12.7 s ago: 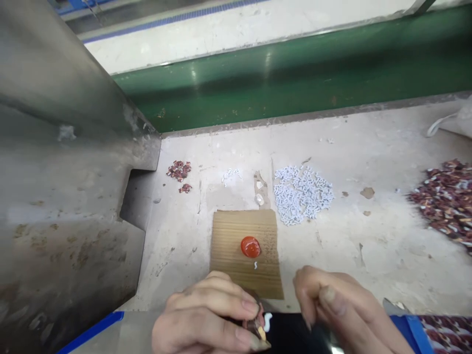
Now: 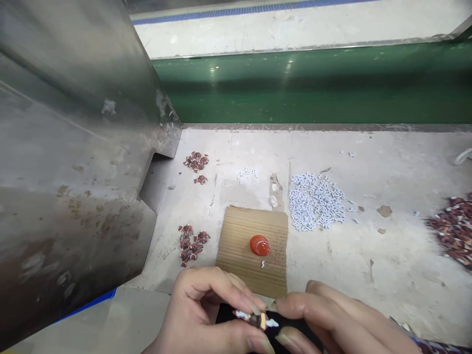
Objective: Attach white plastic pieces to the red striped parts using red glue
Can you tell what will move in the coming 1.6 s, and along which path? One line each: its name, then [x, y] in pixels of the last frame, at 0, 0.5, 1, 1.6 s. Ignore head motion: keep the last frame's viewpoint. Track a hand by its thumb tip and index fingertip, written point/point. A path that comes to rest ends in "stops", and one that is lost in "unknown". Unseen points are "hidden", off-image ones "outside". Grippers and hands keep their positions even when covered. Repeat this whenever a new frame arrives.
red striped part: [257, 320] [274, 335] [269, 328] [267, 324]
small white plastic piece: [271, 323] [283, 337] [278, 328] [278, 324]
left hand: [269, 345]/[250, 309] outside/[278, 340] outside/[269, 326] [279, 350]/[265, 317]

